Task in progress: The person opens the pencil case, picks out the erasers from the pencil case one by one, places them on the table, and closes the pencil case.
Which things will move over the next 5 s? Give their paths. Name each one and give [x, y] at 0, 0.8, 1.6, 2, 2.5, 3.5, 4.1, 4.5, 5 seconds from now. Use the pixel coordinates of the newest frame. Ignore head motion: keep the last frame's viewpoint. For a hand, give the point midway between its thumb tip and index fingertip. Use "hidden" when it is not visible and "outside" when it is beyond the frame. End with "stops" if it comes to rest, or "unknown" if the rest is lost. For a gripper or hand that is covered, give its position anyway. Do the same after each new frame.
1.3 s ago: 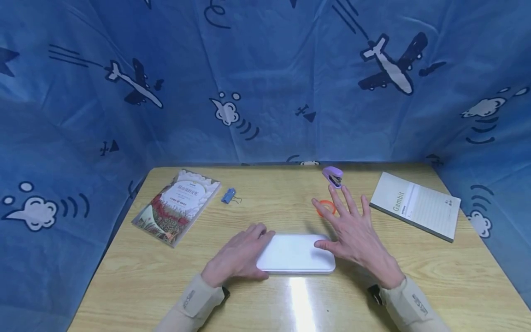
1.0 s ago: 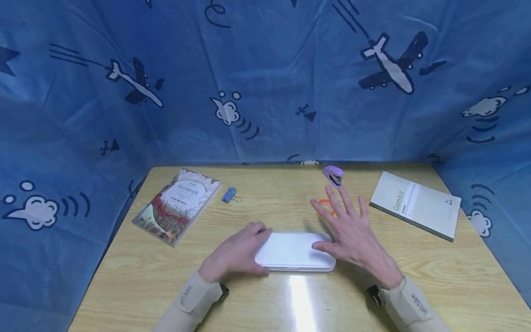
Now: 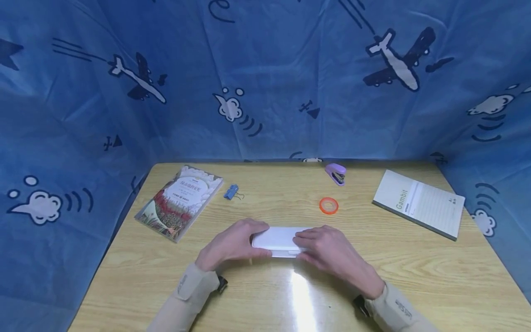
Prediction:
white plastic pencil case: [290, 242] [290, 240] [291, 240] [292, 243] [292, 247] [292, 241] [293, 234] stops
left hand: [272, 241] [272, 235] [271, 232] [271, 236] [269, 243] [259, 234] [258, 231] [264, 236] [264, 237]
right hand: [295, 248] [297, 244] [296, 243] [298, 239] [298, 240] [296, 212] [298, 202] [298, 204] [294, 209]

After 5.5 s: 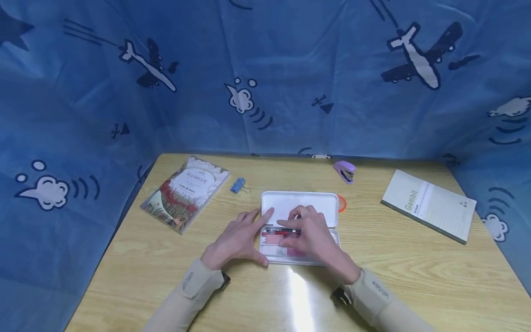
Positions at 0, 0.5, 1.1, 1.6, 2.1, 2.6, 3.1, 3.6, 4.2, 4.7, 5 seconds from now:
salmon pink eraser: [274, 239] [274, 239] [274, 239] [277, 238] [326, 227] [370, 230] [369, 237] stops
right hand: [278, 230] [280, 236] [280, 236] [279, 234] [329, 224] [371, 227] [368, 232] [368, 229] [366, 228] [335, 221] [312, 230]

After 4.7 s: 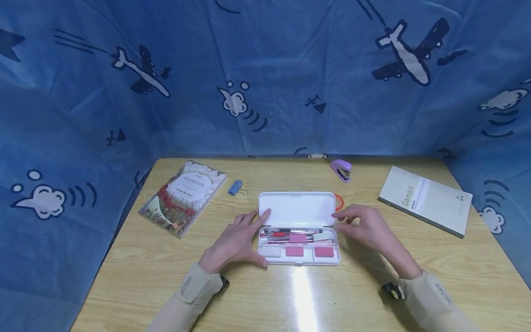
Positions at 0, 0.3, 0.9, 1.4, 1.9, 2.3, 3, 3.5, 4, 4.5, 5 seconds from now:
magenta pink eraser: [298, 238] [298, 238] [298, 238] [298, 238] [300, 238] [324, 229] [385, 229] [399, 237] [396, 235] stops
right hand: [332, 219] [309, 229] [300, 235] [300, 235] [303, 233] [327, 225] [385, 226] [398, 232] [394, 231] [393, 230] [392, 227]

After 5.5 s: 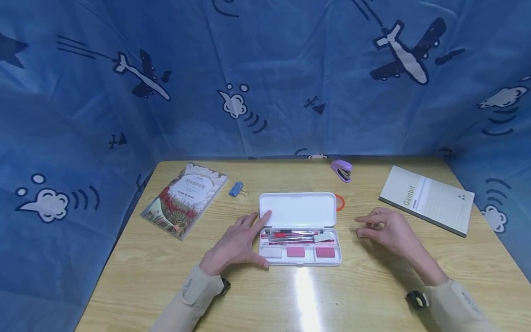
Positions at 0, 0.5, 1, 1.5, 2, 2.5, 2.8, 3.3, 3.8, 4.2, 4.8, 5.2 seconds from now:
pale green eraser: [323, 237] [323, 237] [322, 236] [333, 231] [367, 245] [370, 252] stops
right hand: [352, 223] [326, 232] [323, 232] [335, 229] [367, 242] [370, 248] [369, 248] [370, 245] [371, 245] [371, 245] [311, 238] [282, 245]

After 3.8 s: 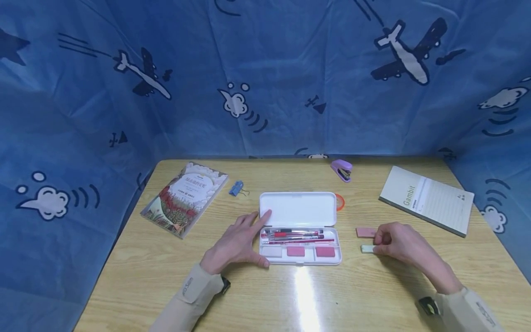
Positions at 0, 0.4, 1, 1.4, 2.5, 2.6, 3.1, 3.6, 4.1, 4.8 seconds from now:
white eraser: [272, 251] [272, 251] [272, 251] [272, 251] [271, 249] [271, 249] [311, 239] [373, 240] [402, 250] [402, 249]
right hand: [370, 244] [371, 244] [311, 238] [282, 244] [278, 249] [280, 249] [316, 236] [375, 237] [404, 245] [402, 246]

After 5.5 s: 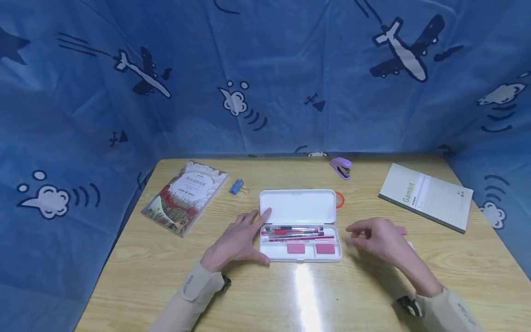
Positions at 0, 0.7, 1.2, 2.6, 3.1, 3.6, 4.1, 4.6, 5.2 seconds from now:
bright pink eraser: [296, 248] [296, 248] [296, 248] [349, 249] [374, 265] [375, 266] [374, 265] hidden hidden
right hand: [344, 232] [302, 245] [302, 245] [349, 245] [374, 258] [373, 258] [373, 257] [336, 245] [330, 248]

